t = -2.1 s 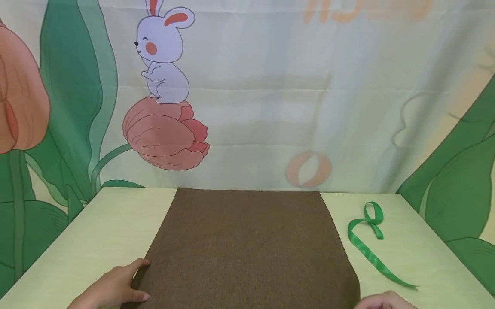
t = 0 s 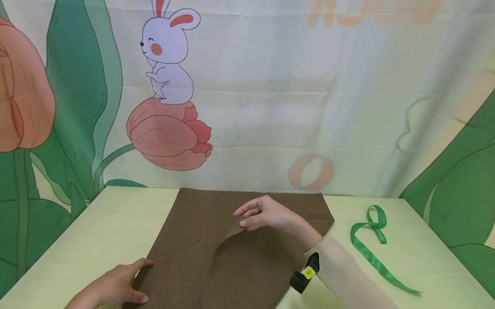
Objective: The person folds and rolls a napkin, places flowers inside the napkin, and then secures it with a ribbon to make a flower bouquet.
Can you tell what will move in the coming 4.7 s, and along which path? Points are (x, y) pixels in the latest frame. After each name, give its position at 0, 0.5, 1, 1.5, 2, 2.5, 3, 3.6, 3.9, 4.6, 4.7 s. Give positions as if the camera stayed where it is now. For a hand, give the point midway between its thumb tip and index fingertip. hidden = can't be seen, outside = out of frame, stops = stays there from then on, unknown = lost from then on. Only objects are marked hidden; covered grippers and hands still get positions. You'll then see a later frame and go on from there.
brown cloth napkin: (238, 252) (236, 251) (234, 251) (234, 252) (233, 251) (233, 249) (233, 250) (239, 250) (242, 252) (251, 255) (253, 255)
left hand: (160, 271) (160, 270) (161, 270) (161, 270) (160, 271) (156, 281) (157, 283) (159, 274) (163, 264) (177, 243) (179, 242)
right hand: (239, 215) (227, 213) (223, 218) (222, 220) (235, 219) (272, 210) (290, 213) (304, 226) (313, 234) (333, 262) (337, 268)

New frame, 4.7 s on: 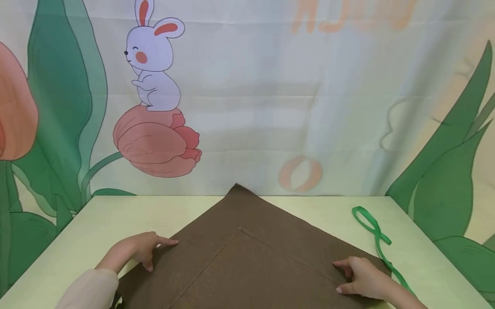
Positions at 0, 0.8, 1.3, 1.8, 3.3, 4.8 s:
left hand: (170, 249) (166, 265) (160, 271) (162, 269) (177, 293) (179, 273)
right hand: (327, 267) (330, 264) (314, 252) (318, 260) (278, 251) (271, 211)

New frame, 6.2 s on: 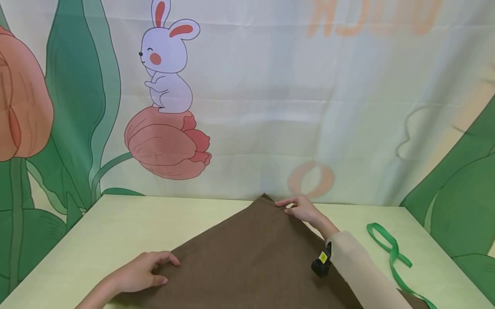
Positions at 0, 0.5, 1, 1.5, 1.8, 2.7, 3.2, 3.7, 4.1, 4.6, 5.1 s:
left hand: (181, 264) (183, 249) (184, 249) (183, 250) (180, 250) (177, 260) (173, 268) (170, 266) (158, 272) (154, 271) (148, 280)
right hand: (279, 204) (281, 202) (283, 206) (285, 209) (290, 211) (296, 220) (296, 222) (300, 226) (318, 237) (340, 250) (365, 268)

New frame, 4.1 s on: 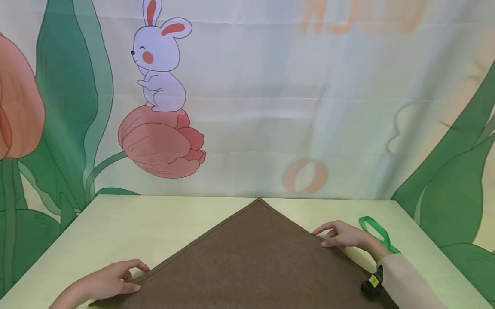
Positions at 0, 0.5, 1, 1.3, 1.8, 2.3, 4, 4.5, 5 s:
brown cloth napkin: (257, 266) (259, 266) (258, 266) (256, 266) (247, 267) stops
left hand: (154, 269) (151, 269) (144, 277) (140, 278) (125, 285) (118, 288) unknown
right hand: (312, 232) (334, 244) (357, 261) (352, 258) (354, 262) (378, 280) (392, 291) (396, 295) (396, 293)

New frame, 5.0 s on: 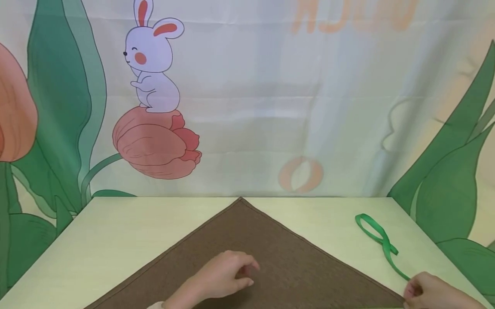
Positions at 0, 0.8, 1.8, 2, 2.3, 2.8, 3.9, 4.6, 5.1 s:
left hand: (255, 267) (350, 287) (347, 284) (345, 284) (345, 283) (348, 284) (351, 291) stops

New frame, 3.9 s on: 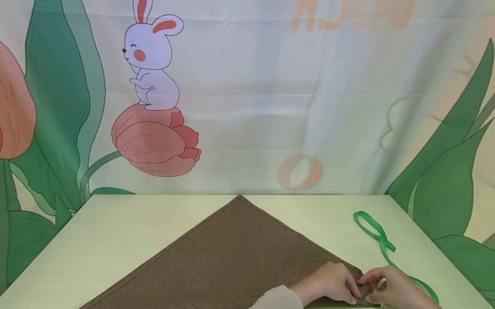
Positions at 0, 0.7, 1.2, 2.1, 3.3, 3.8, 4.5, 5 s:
left hand: (349, 287) (350, 290) (349, 291) (343, 291) (319, 274) (320, 277) (322, 282) (322, 281)
right hand: (355, 281) (359, 279) (357, 278) (344, 265) (322, 273) (335, 279) (331, 282) (331, 283)

